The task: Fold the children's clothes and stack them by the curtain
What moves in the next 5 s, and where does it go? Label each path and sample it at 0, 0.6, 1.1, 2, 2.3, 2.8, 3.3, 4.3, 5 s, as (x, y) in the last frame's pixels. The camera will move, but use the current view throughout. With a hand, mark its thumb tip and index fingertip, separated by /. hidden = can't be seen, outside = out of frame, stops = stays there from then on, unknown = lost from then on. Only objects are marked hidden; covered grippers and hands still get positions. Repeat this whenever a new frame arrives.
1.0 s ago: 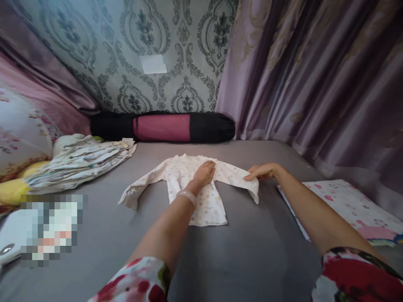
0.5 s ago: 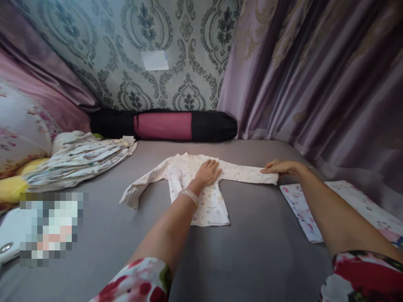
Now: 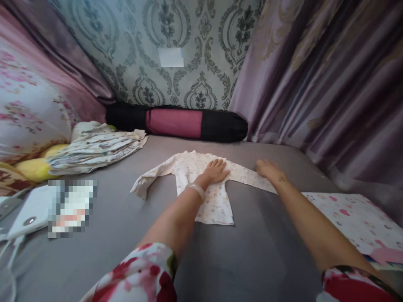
left hand: (229, 170)/(226, 164) (157, 158)/(160, 156) (155, 182)/(150, 184) (128, 159)/(131, 158) (131, 162)/(133, 160) (171, 197)/(166, 192) (176, 209)/(173, 204) (164, 181)/(163, 186) (173, 173)/(169, 172)

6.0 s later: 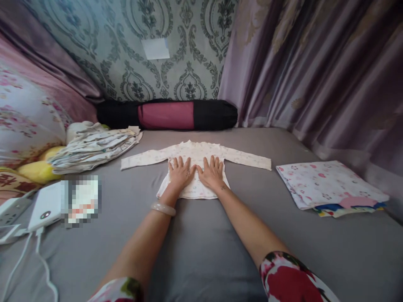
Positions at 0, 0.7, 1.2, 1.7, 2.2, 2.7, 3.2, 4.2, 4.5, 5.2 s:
right hand: (198, 166)/(206, 158) (201, 177)/(205, 166) (255, 159)/(252, 158) unknown

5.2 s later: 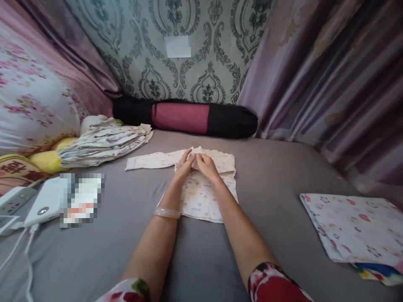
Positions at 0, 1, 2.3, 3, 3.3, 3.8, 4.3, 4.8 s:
right hand: (199, 154)/(193, 157) (215, 162)/(218, 154) (212, 163)/(219, 157) (215, 161)/(226, 158) (208, 161)/(212, 153) (206, 161)/(209, 155) (214, 162)/(217, 154) (215, 160)/(223, 154)

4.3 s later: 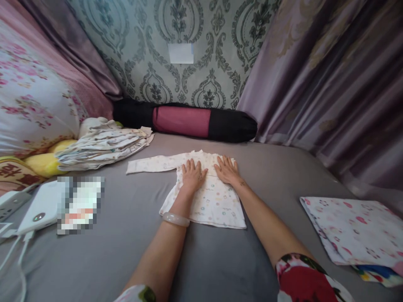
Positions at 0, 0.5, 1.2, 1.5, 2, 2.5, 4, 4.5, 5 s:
left hand: (206, 170)/(198, 162) (204, 169)/(195, 161) (166, 157)/(164, 155) (149, 163)/(144, 161) (144, 169)/(131, 168) (142, 158)/(138, 157) (216, 165)/(214, 157) (186, 168)/(190, 157) (187, 165)/(190, 155)
right hand: (215, 165)/(218, 157) (216, 163)/(224, 157) (193, 161)/(197, 154) (193, 161)/(197, 154) (187, 161)/(184, 159) (180, 163)/(178, 163) (217, 156)/(214, 157) (219, 165)/(219, 159) (232, 164)/(234, 154)

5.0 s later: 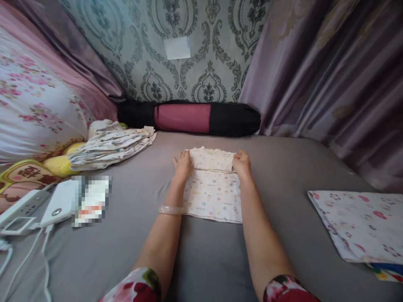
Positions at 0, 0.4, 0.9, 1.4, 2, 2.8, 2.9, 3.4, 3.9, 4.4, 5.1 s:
left hand: (189, 161)/(191, 152) (207, 163)/(207, 154) (204, 162)/(204, 157) (202, 162)/(199, 156) (196, 160)/(191, 156) (182, 170)/(179, 172) (182, 172)/(178, 172) (179, 171)/(178, 168) (178, 185)/(173, 176) (169, 215)/(176, 203) (177, 196)/(170, 203)
right hand: (234, 159)/(236, 149) (211, 162)/(209, 154) (208, 166)/(206, 159) (211, 165)/(211, 158) (222, 163)/(226, 157) (234, 175)/(237, 178) (235, 176)/(238, 178) (239, 176)/(242, 173) (237, 200)/(234, 194) (244, 226)/(237, 220) (237, 227)/(235, 220)

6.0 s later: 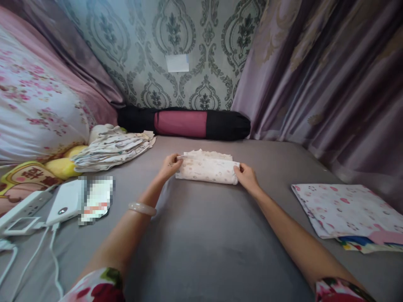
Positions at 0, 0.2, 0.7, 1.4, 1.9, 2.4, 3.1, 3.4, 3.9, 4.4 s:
white patterned long-sleeved child's shirt: (208, 168) (208, 165) (209, 162) (208, 163) (208, 163) (212, 185) stops
left hand: (182, 160)/(183, 161) (183, 155)/(185, 155) (186, 153)/(188, 152) (187, 155)/(182, 159) (189, 160)/(183, 164) (188, 181)/(180, 186) (206, 190)/(207, 178) (209, 185)/(208, 176) (208, 184)/(205, 175) (205, 183)/(201, 174)
right hand: (235, 167)/(234, 171) (234, 160)/(233, 162) (230, 153)/(232, 156) (229, 158)/(235, 162) (227, 163)/(230, 167) (234, 187)/(238, 192) (209, 187)/(207, 177) (212, 187)/(210, 176) (215, 185)/(216, 174) (220, 183)/(224, 174)

